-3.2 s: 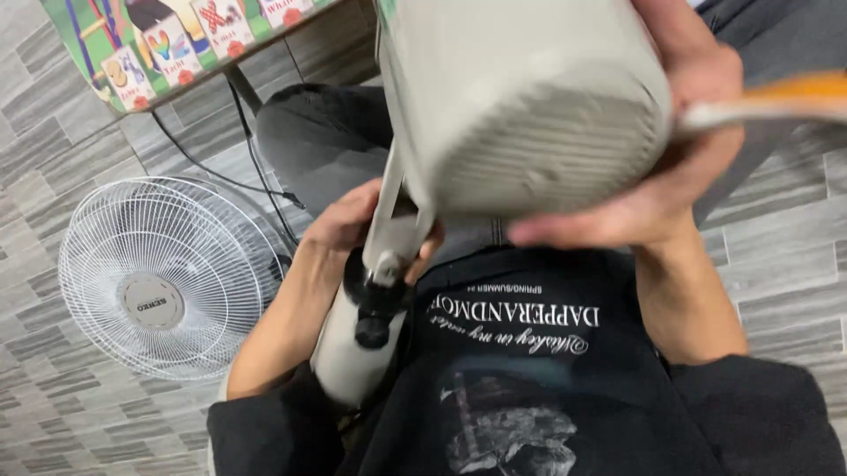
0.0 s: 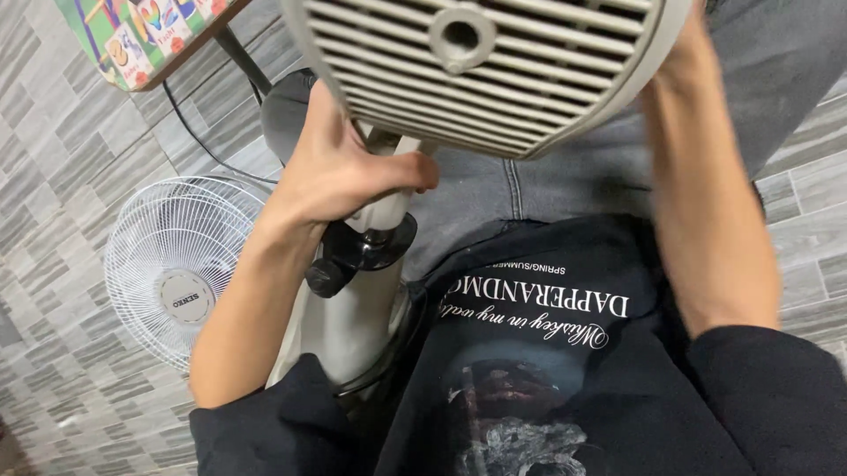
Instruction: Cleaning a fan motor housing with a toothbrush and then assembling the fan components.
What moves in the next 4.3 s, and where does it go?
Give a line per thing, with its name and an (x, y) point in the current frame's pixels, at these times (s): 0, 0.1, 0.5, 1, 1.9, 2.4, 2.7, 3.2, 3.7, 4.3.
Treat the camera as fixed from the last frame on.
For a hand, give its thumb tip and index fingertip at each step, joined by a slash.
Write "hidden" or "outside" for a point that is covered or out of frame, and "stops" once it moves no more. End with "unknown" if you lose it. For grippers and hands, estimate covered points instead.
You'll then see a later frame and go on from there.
grey fan body with motor housing: (397, 145) (399, 150) (404, 152) (393, 155) (385, 142) (390, 131) (383, 132) (382, 139) (390, 137) (373, 139)
left hand: (432, 173)/(425, 124) (429, 175)/(422, 111) (430, 195)/(426, 41) (412, 187)/(410, 63) (409, 184)/(359, 18) (412, 186)/(365, 11) (410, 188)/(354, 15) (410, 193)/(350, 23) (418, 193)/(364, 22) (412, 191)/(334, 16)

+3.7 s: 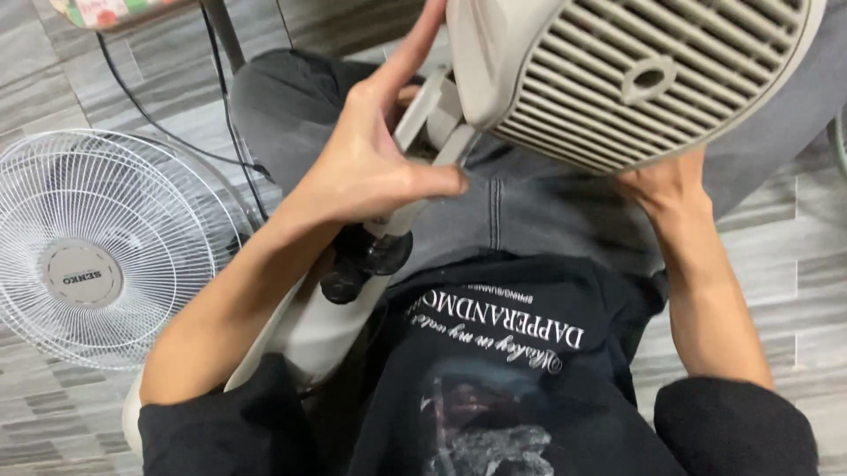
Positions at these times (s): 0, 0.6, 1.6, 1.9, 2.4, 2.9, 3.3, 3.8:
grey fan body with motor housing: (437, 126) (418, 124) (495, 162) (499, 163) (485, 157) (488, 168) (495, 162) (494, 165)
orange and white toothbrush: hidden hidden outside outside (716, 58) (733, 99) (759, 244) (528, 143)
left hand: (448, 188)/(444, 3) (440, 185)/outside (498, 215)/(462, 117) (499, 211)/(470, 131) (502, 208)/(476, 133) (497, 224)/(517, 219) (497, 214)/(509, 194) (498, 216)/(505, 202)
right hand: (632, 197)/(625, 191) (685, 174)/(671, 154) (757, 121)/(825, 141) (751, 44)/(823, 73) (551, 144)/(650, 113) (565, 160)/(659, 131) (711, 266)/(707, 253) (563, 186)/(561, 165)

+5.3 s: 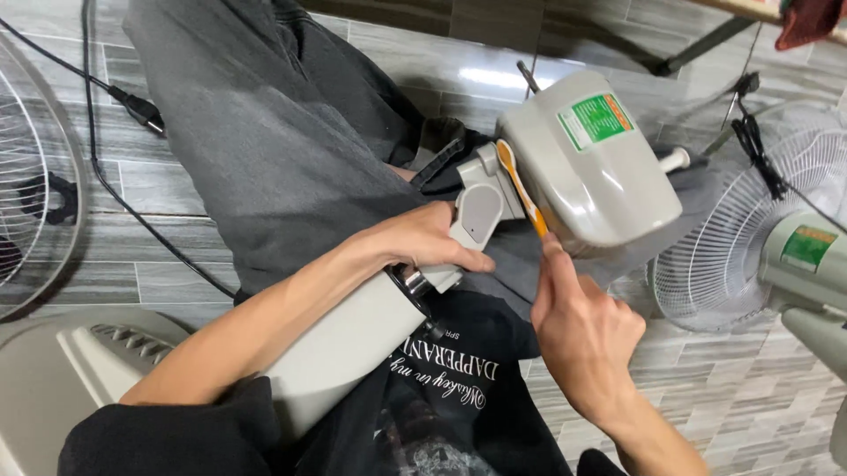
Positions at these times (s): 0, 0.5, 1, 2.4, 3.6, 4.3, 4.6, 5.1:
grey fan body with motor housing: (478, 210) (478, 213) (475, 212) (476, 223) (469, 216) (461, 216) (458, 222) (457, 223)
orange and white toothbrush: (532, 212) (541, 207) (551, 240) (544, 243) (543, 218) (538, 218) (646, 227) (659, 110)
left hand: (484, 269)/(478, 248) (483, 268)/(477, 244) (480, 272)/(471, 234) (479, 280)/(473, 247) (473, 270)/(450, 219) (466, 255)/(429, 212) (461, 255)/(425, 219) (460, 256)/(422, 219)
right hand: (559, 263)/(558, 239) (575, 249)/(569, 225) (585, 287)/(582, 266) (575, 311)/(573, 260) (574, 263)/(571, 236) (570, 263)/(568, 247) (675, 264)/(667, 249) (598, 123)/(640, 150)

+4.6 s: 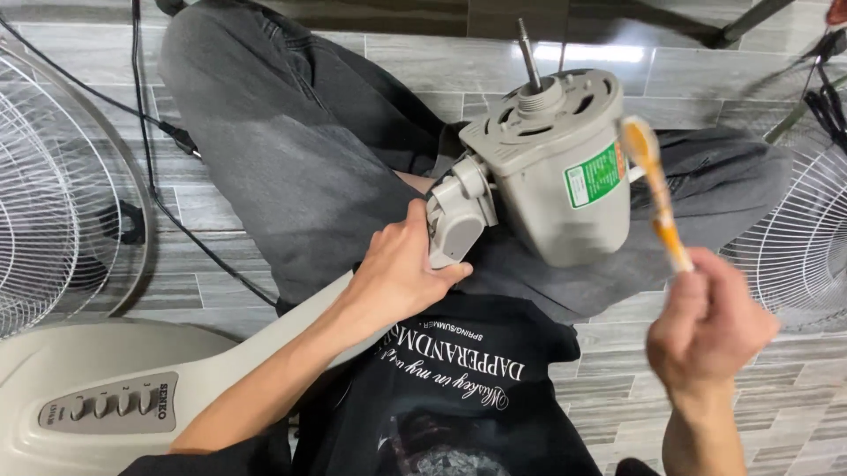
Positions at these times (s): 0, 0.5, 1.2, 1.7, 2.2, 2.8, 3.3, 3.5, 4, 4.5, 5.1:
grey fan body with motor housing: (457, 231) (455, 233) (443, 233) (441, 234) (441, 227) (428, 240) (428, 241) (428, 239) (448, 221) (451, 224) (453, 226)
orange and white toothbrush: (664, 225) (653, 102) (629, 261) (501, 254) (605, 317) outside (832, 47) (817, 51) (568, 247) (512, 232) (518, 246)
left hand: (460, 265)/(424, 231) (459, 267)/(421, 231) (454, 267)/(417, 232) (454, 268)/(425, 218) (454, 263)/(414, 223) (439, 277)/(404, 241) (437, 279)/(405, 242) (440, 277)/(404, 240) (455, 265)/(417, 220) (460, 264)/(424, 231) (460, 264)/(427, 232)
right hand: (698, 266)/(690, 249) (585, 122)/(635, 148) (635, 292)/(629, 310) (527, 293)/(528, 269) (613, 338)/(604, 321) (787, 79)/(833, 21) (814, 124)/outside (783, 130)/(820, 78) (587, 294)/(594, 261) (529, 283)/(524, 245) (534, 294)/(528, 259)

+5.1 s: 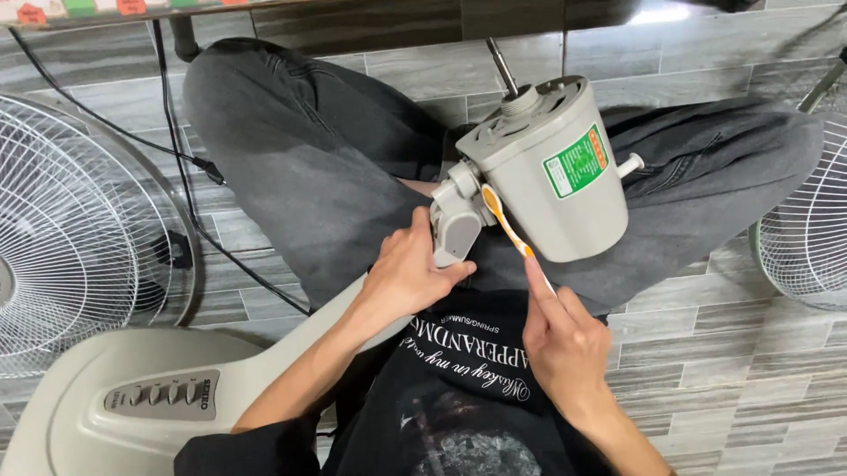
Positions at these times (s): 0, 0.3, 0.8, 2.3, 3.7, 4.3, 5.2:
grey fan body with motor housing: (457, 230) (460, 236) (467, 239) (481, 290) (432, 305) (369, 342) (375, 323)
orange and white toothbrush: (521, 246) (523, 251) (687, 317) (745, 253) hidden outside outside
left hand: (465, 268)/(432, 238) (467, 269)/(430, 241) (466, 273)/(434, 250) (456, 317)/(450, 276) (466, 317)/(419, 282) (419, 353)/(358, 307) (411, 346)/(353, 322)
right hand: (542, 294)/(530, 258) (545, 300)/(534, 265) (669, 337)/(652, 341) (678, 296)/(678, 245) unknown

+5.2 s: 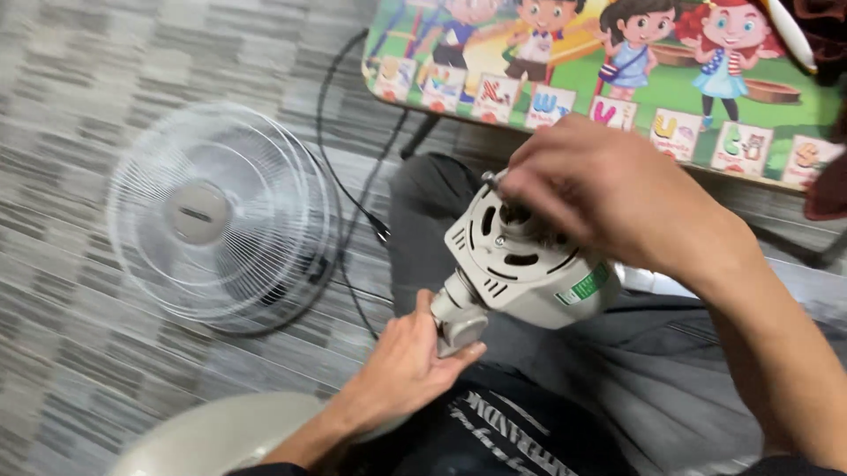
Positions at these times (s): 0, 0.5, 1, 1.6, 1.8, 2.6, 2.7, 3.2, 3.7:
grey fan body with motor housing: (458, 321) (462, 314) (464, 305) (491, 314) (497, 316) (499, 330) (501, 326) (507, 318) (512, 320)
left hand: (478, 345)/(441, 318) (473, 343)/(436, 319) (464, 330)/(437, 311) (472, 345)/(471, 299) (476, 348)/(477, 295) (471, 350)/(481, 310) (474, 349)/(483, 309) (494, 345)/(490, 306) (489, 344)/(498, 307)
right hand: (519, 193)/(518, 188) (520, 207)/(528, 193) (653, 224)/(665, 183) (571, 317)/(597, 241) (577, 324)/(607, 256) (581, 350)/(620, 307) (580, 345)/(620, 304) (571, 339)/(616, 287) (584, 352)/(650, 279)

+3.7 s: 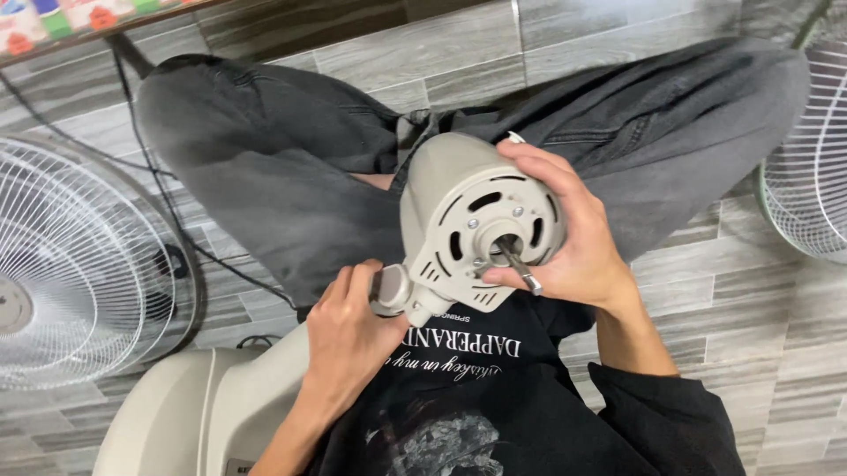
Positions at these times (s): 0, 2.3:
grey fan body with motor housing: (393, 288) (288, 214)
left hand: (395, 308)/(381, 268) outside
right hand: (482, 282)/(515, 163) (676, 177)/(779, 49)

